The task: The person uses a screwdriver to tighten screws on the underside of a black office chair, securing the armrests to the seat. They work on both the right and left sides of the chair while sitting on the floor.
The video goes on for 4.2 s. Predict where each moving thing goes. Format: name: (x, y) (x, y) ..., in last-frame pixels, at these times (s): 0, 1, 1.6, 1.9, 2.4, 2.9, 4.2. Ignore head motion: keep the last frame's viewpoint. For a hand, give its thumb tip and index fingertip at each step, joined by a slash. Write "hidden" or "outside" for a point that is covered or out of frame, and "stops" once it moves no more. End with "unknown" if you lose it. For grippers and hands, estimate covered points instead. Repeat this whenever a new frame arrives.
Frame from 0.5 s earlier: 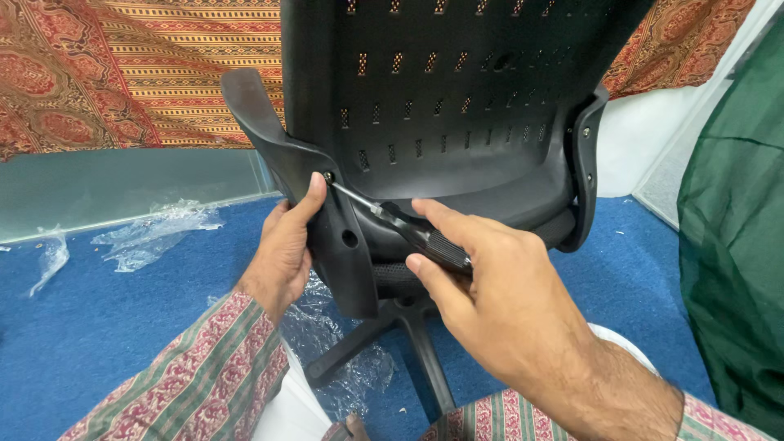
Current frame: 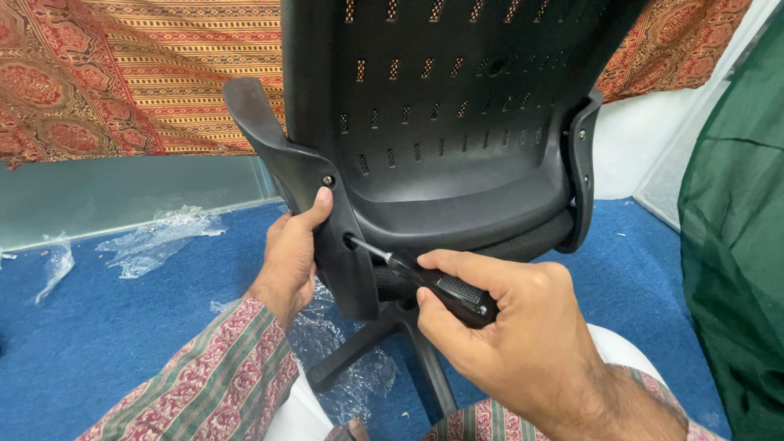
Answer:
black-handled screwdriver: (419, 273) (411, 279) (415, 283) (413, 284) (414, 285) (413, 284) (407, 287)
right hand: (427, 300)/(428, 263) (416, 306)/(419, 271) (417, 310)/(421, 273) (421, 314)/(425, 280) (416, 313)/(421, 273) (415, 312)/(420, 273) (429, 306)/(413, 288)

